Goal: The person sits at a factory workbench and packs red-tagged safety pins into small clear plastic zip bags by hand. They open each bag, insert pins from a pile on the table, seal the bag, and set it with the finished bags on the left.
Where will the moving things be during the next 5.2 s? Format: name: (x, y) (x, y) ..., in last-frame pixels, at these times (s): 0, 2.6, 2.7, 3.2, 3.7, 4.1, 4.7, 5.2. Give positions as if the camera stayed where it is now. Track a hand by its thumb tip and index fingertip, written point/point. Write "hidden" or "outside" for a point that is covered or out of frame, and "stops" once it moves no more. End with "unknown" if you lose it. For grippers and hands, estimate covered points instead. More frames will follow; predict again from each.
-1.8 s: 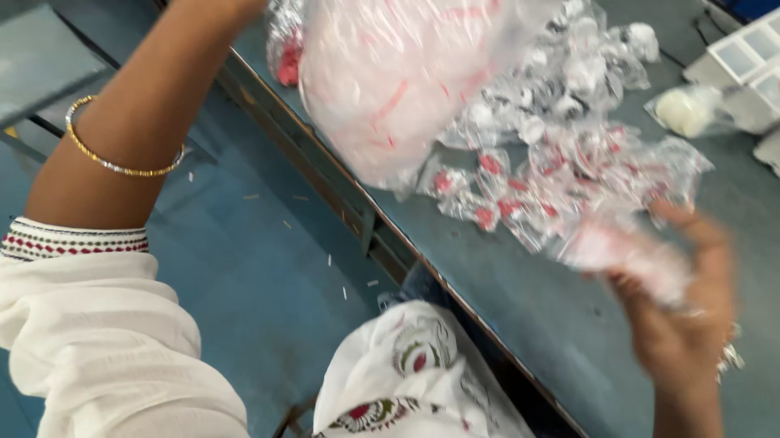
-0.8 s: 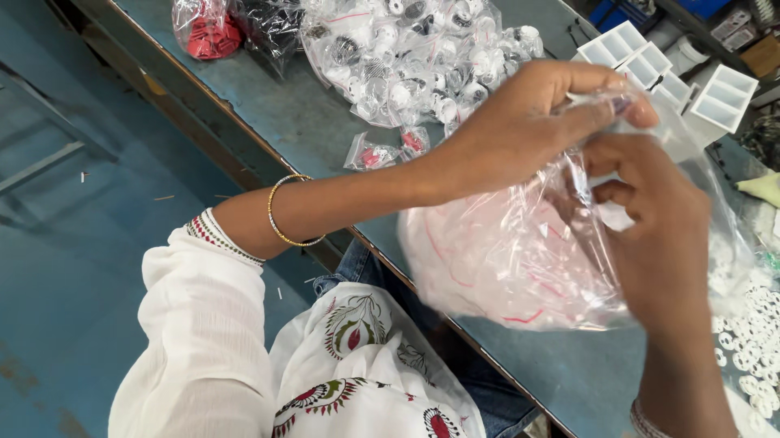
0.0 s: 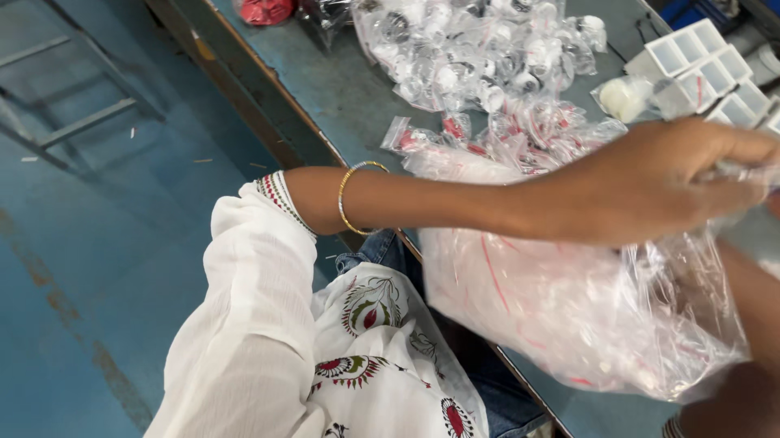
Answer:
small zip bag of red-tagged clips: (430, 170) (430, 170) (430, 170) (419, 144) (511, 266) (513, 293) (493, 261) (505, 270)
left hand: (753, 190)/outside outside (362, 106)/(386, 83) (389, 129)/(407, 123) (490, 246)/(488, 250) (495, 281)/(494, 281) (473, 251)/(469, 251) (481, 284)/(483, 286)
right hand: (613, 233)/(635, 197) (480, 310)/(486, 296) (479, 303)/(485, 289) (468, 300)/(478, 283) (499, 321)/(530, 301) (532, 320)/(523, 296) (532, 302)/(552, 298) (492, 301)/(504, 295)

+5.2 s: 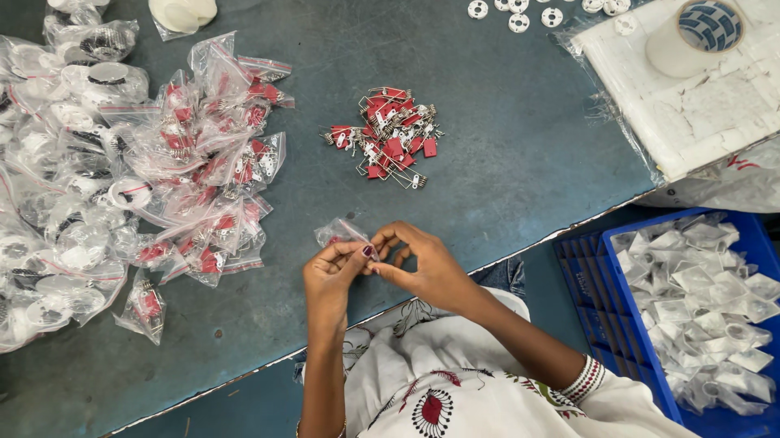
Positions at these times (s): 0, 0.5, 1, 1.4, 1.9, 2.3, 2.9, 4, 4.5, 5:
small zip bag of red-tagged clips: (346, 241) (371, 255) (365, 252) (373, 278) (373, 275) (407, 273) (417, 237) (426, 105) (430, 91) (433, 56)
left hand: (363, 250)/(367, 246) (377, 264)/(379, 274) (384, 269)/(375, 281) (369, 278)/(361, 294) (374, 278)/(360, 290) (393, 273)/(377, 250) (403, 227)/(389, 198) (373, 133)/(376, 114) (381, 137)/(385, 126) (376, 129)/(381, 122)
right hand: (374, 268)/(373, 248) (388, 273)/(387, 281) (383, 259)/(391, 274) (383, 277)/(389, 288) (382, 275)/(390, 288) (417, 263)/(418, 283) (447, 233)/(459, 235) (462, 87)/(447, 104) (455, 57)/(454, 64) (448, 29)/(438, 26)

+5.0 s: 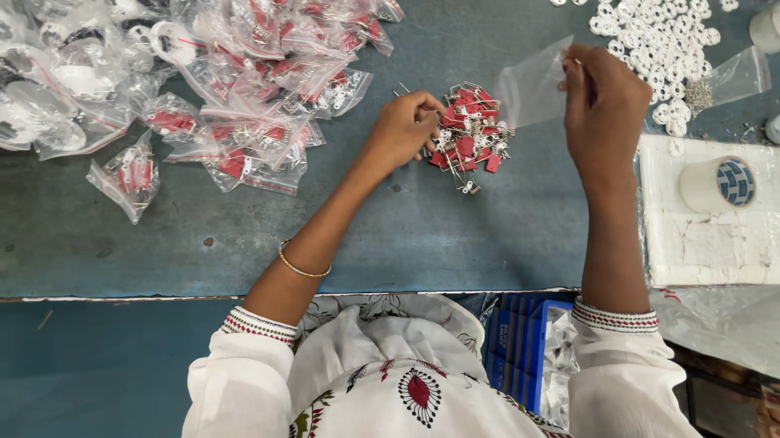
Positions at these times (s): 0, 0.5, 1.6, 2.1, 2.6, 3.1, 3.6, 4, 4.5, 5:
small zip bag of red-tagged clips: (536, 85) (411, 58) (296, 34) (419, 124) (343, 224) (316, 236) (306, 222) (302, 218) (260, 200) (274, 221)
small zip bag of red-tagged clips: (341, 92) (341, 92) (383, 95) (438, 174) (393, 228) (376, 230) (353, 219) (351, 218) (313, 203) (325, 213)
left hand: (434, 119)/(440, 114) (415, 69)/(432, 43) (309, 16)/(311, 15) (448, 132)/(455, 123) (372, 220)/(381, 204) (348, 238)/(353, 230) (337, 220)/(338, 214) (332, 222)/(332, 216) (288, 205)/(294, 211) (301, 232)/(300, 229)
right hand: (569, 72)/(563, 64) (436, 111)/(418, 109) (395, 89)/(395, 88) (464, 153)/(470, 136) (409, 236)/(407, 226) (451, 332)/(452, 341) outside outside (444, 342)/(452, 349) (374, 234)/(370, 236)

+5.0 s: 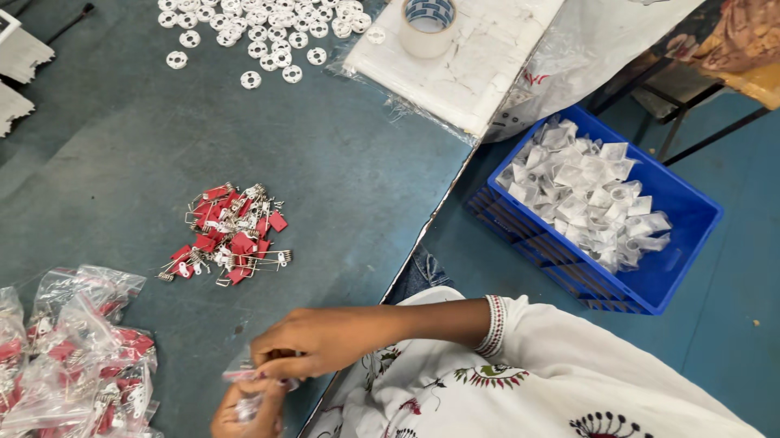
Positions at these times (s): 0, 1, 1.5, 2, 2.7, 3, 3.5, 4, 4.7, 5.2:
small zip bag of red-tagged clips: (247, 408) (299, 377) (297, 370) (310, 385) (289, 358) (263, 350) (239, 355) (255, 351) (259, 348) (269, 363)
small zip bag of red-tagged clips: (258, 369) (309, 337) (328, 337) (326, 341) (307, 319) (316, 296) (258, 196) (249, 197) (198, 200) (221, 341)
left hand: (274, 385)/(272, 385) (323, 362)/(310, 384) (318, 349)/(313, 359) (300, 347)/(314, 365) (294, 336)/(261, 335) (277, 326)/(252, 306) (242, 329)/(237, 324) (259, 331)/(253, 329) (260, 330)/(254, 327) (237, 346)/(239, 331)
right hand: (262, 381)/(271, 374) (318, 348)/(322, 351) (334, 317)/(347, 326) (345, 309)/(362, 314) (329, 299)/(317, 271) (304, 252)/(279, 289) (280, 175)/(267, 179) (255, 147)/(253, 153) (199, 175)/(195, 176) (214, 297)/(203, 302)

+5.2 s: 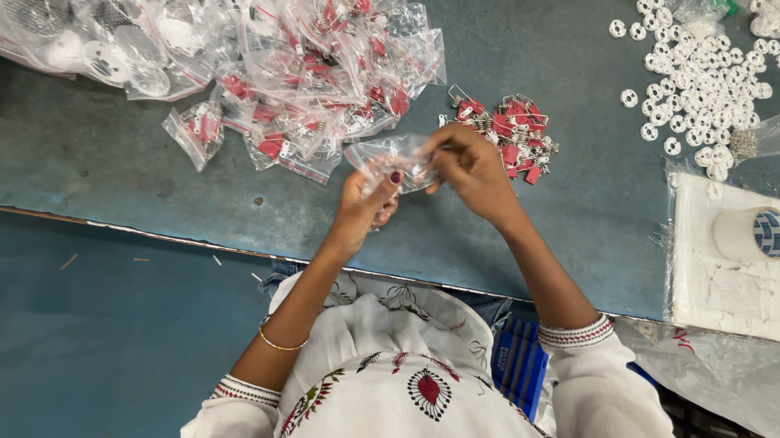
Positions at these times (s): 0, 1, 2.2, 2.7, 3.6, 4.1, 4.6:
small zip bag of red-tagged clips: (378, 209) (371, 215) (402, 227) (406, 236) (403, 245) (394, 225) (388, 229)
small zip bag of red-tagged clips: (392, 163) (383, 239) (399, 236) (404, 239) (402, 246) (390, 239) (385, 243)
small zip bag of red-tagged clips: hidden (449, 205) (422, 206) (421, 211) stops
left hand: (390, 177)/(393, 172) (399, 207)/(388, 225) (432, 237)/(422, 240) (427, 244)/(425, 251) (429, 253)/(406, 260) (415, 227)/(414, 224) (418, 240)/(412, 241)
right hand: (441, 145)/(433, 138) (469, 183)/(457, 188) (448, 218)/(437, 222) (432, 229)/(426, 229) (432, 220)/(425, 226) (436, 218)/(432, 223) (429, 231)/(424, 233)

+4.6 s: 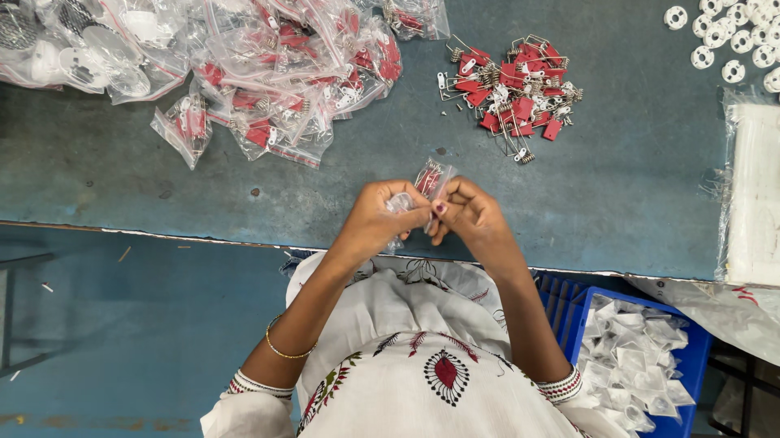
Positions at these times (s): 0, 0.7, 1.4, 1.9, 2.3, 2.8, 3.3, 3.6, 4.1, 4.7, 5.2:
small zip bag of red-tagged clips: (397, 204) (388, 190) (403, 153) (372, 179) (378, 180) (380, 182) (382, 182) (383, 183) (381, 179) (314, 179) (281, 198)
small zip bag of red-tagged clips: (396, 219) (388, 193) (401, 174) (374, 187) (377, 183) (379, 183) (382, 184) (383, 184) (382, 184) (319, 181) (282, 201)
small zip bag of red-tagged clips: (433, 186) (431, 195) (480, 151) (560, 89) (540, 81) (577, 78) (612, 72) (609, 81) (567, 106) (316, 166) (278, 191)
left hand: (430, 213)/(424, 215) (411, 191)/(398, 188) (431, 149)/(426, 158) (396, 172)/(392, 182) (401, 173)/(395, 182) (401, 175)/(394, 181) (403, 175)/(395, 180) (405, 176)/(396, 180) (409, 170)/(406, 165) (310, 152)/(314, 138) (273, 169)/(281, 150)
right hand: (440, 203)/(436, 206) (461, 216)/(468, 234) (534, 167)/(506, 147) (611, 91)/(592, 83) (607, 86)/(594, 86) (620, 76)/(622, 74) (645, 67)/(650, 56) (657, 71)/(664, 60) (632, 106)/(630, 103) (356, 157)/(342, 139) (316, 83)/(306, 72)

